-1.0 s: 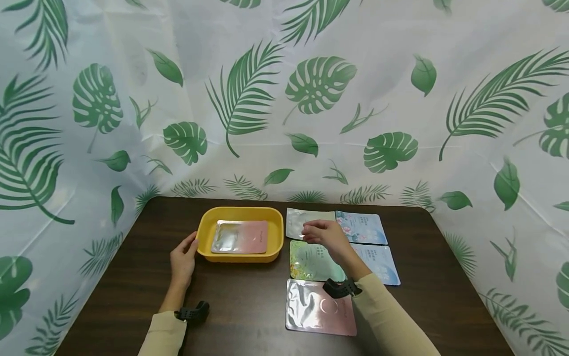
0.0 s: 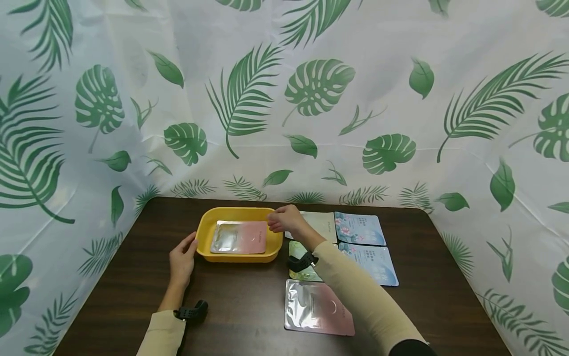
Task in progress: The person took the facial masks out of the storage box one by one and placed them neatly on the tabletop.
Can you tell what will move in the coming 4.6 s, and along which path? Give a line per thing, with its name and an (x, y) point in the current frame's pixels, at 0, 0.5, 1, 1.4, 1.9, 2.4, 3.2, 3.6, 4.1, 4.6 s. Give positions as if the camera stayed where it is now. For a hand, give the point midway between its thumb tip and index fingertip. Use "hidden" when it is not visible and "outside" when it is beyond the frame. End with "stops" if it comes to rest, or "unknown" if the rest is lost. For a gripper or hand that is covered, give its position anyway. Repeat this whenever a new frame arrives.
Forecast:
pink and silver facial mask packet: (238, 237) (238, 237) (238, 237) (239, 237) (232, 239) (231, 239) (232, 239) (235, 233) (242, 228) (256, 227)
right hand: (277, 217) (270, 220) (269, 235) (269, 239) (265, 242) (263, 240) (262, 234) (263, 227) (273, 221) (289, 220)

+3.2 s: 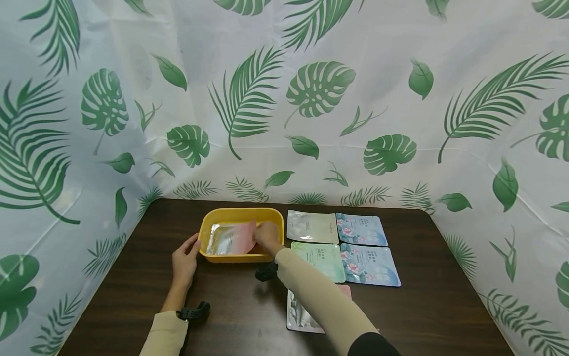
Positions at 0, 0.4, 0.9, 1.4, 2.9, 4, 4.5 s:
pink and silver facial mask packet: (234, 239) (237, 234) (244, 229) (258, 227) (345, 260) hidden (387, 310)
right hand: (264, 235) (265, 228) (275, 222) (291, 221) (379, 259) unknown

